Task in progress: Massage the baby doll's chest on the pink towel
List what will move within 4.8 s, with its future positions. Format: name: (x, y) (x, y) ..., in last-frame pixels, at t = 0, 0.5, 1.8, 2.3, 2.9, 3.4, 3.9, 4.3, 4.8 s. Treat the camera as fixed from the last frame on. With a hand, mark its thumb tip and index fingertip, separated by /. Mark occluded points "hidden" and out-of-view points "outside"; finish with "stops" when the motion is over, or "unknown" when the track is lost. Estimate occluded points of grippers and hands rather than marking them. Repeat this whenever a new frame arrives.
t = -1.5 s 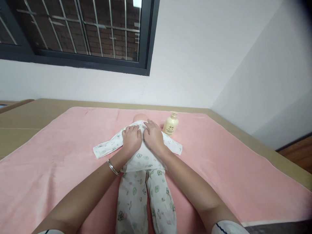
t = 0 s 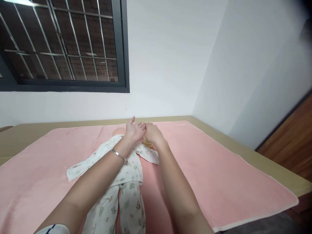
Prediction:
left hand: (136, 116)/(142, 121) (135, 120)/(142, 122) (96, 137)/(106, 127) (70, 126)/(88, 115) (78, 133)/(98, 128) (108, 133)/(110, 132) (110, 141)/(114, 139) (110, 142)/(113, 138) (115, 144)/(117, 143)
right hand: (147, 129)/(144, 127) (145, 128)/(145, 121) (82, 155)/(91, 125) outside/(48, 163) (24, 221)/(62, 146) (106, 149)/(104, 142) (114, 147)/(117, 139) (116, 144)/(119, 138) (119, 141)/(121, 137)

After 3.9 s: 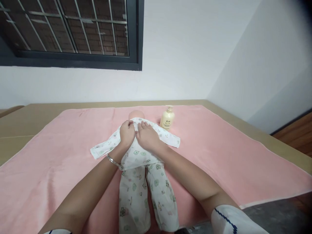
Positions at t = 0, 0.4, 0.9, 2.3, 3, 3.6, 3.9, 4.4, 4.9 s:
left hand: (131, 125)/(134, 122) (131, 125)/(133, 122) (137, 127)/(137, 126) (135, 127)/(134, 127) (136, 126)/(135, 127) (136, 127)/(135, 125) (136, 127)/(135, 125) (137, 129)/(136, 126) (134, 126)/(135, 125)
right hand: (136, 130)/(138, 122) (138, 127)/(139, 121) (140, 124)/(140, 120) (139, 132)/(139, 132) (141, 125)/(140, 125) (140, 126)/(140, 122) (140, 126)/(140, 124) (140, 127)/(139, 128) (138, 131)/(137, 131)

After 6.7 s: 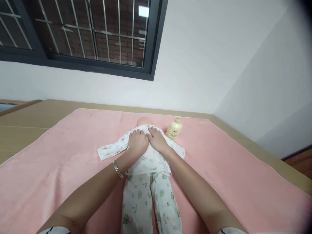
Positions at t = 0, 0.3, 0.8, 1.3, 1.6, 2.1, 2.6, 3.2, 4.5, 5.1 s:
right hand: (147, 133)/(147, 127) (148, 133)/(147, 128) (149, 133)/(147, 128) (149, 135)/(145, 127) (147, 137)/(144, 134) (149, 136)/(146, 134) stops

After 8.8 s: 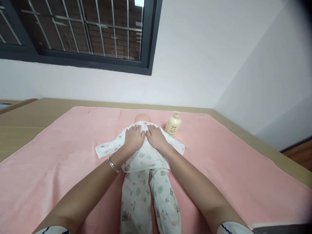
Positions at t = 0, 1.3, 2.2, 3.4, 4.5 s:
left hand: (142, 130)/(140, 126) (143, 132)/(142, 128) (139, 123)/(138, 125) (157, 108)/(164, 113) (139, 117)/(146, 115)
right hand: (148, 130)/(145, 129) (148, 130)/(145, 130) (146, 129)/(146, 121) (180, 114)/(179, 105) (169, 117)/(170, 108)

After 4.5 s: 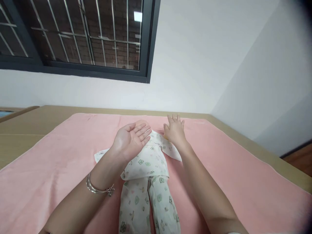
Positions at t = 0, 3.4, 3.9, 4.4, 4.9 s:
left hand: (137, 125)/(144, 122) (125, 160)/(129, 123) unknown
right hand: (166, 124)/(167, 115) (121, 210)/(138, 167) unknown

